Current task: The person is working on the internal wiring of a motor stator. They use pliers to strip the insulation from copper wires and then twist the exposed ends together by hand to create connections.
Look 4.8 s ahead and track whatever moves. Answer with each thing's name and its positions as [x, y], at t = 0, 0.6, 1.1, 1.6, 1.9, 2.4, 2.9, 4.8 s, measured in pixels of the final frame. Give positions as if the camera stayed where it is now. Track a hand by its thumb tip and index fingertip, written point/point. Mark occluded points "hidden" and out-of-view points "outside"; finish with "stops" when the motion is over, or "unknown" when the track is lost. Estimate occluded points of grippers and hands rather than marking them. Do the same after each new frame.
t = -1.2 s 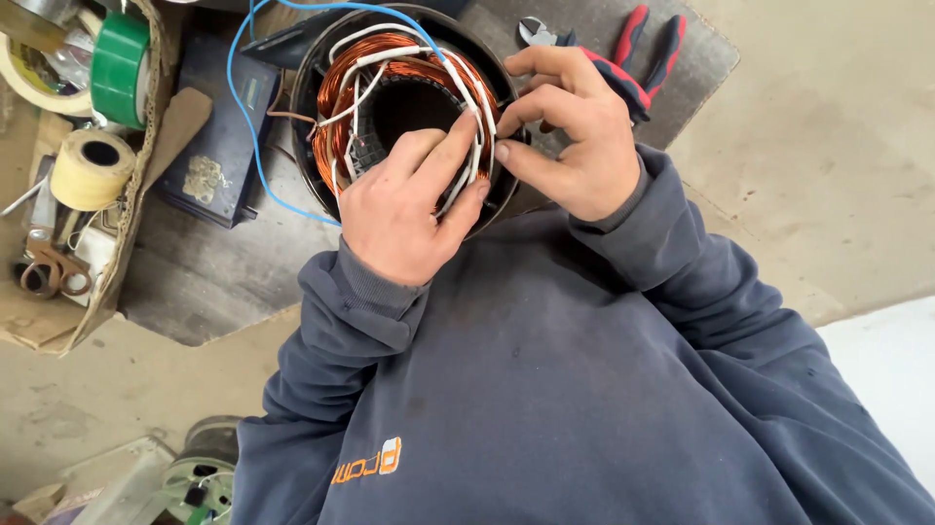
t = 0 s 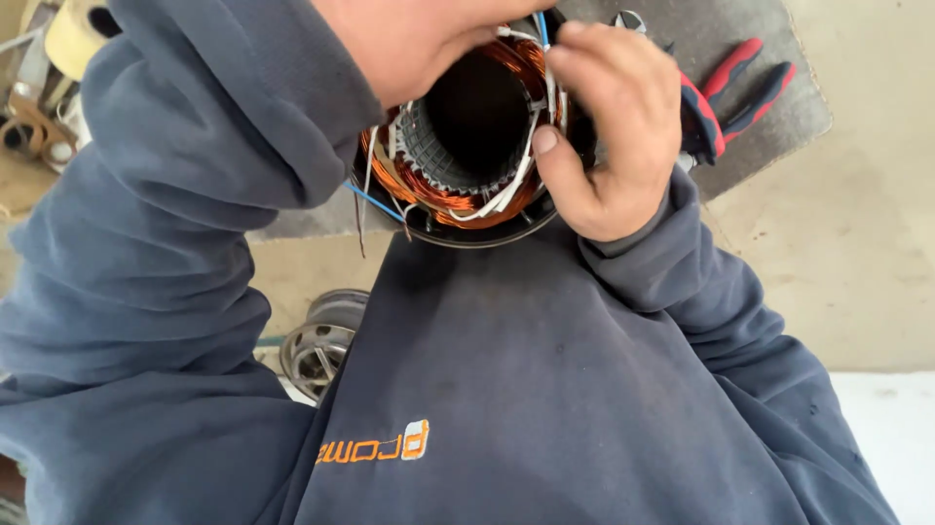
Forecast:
right hand: [555, 130]/[566, 60] [563, 103]/[544, 44] [529, 76]/[522, 28] [544, 61]/[539, 6] [527, 72]/[548, 1] [555, 88]/[573, 2] [533, 106]/[541, 27] [546, 108]/[528, 47]

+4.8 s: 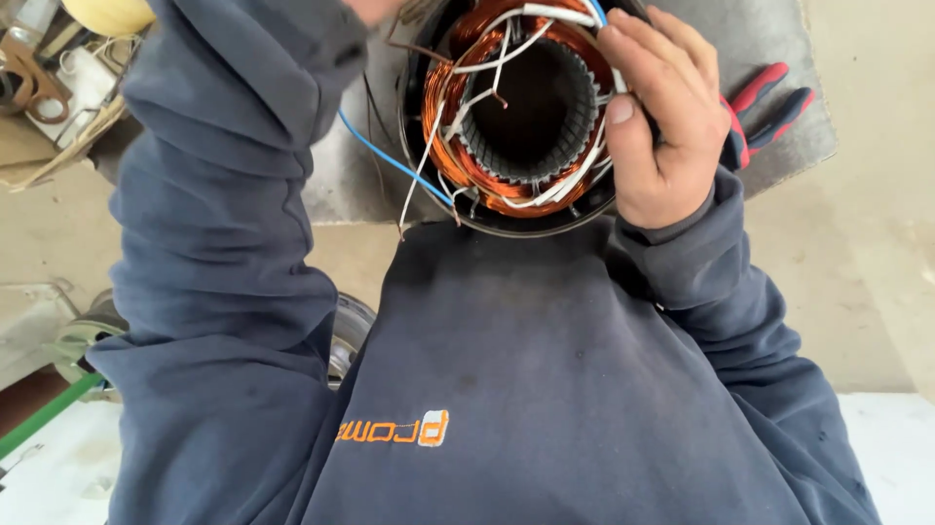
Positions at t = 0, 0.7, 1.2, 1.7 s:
blue insulated lead wire: hidden hidden [426, 12] [447, 68]

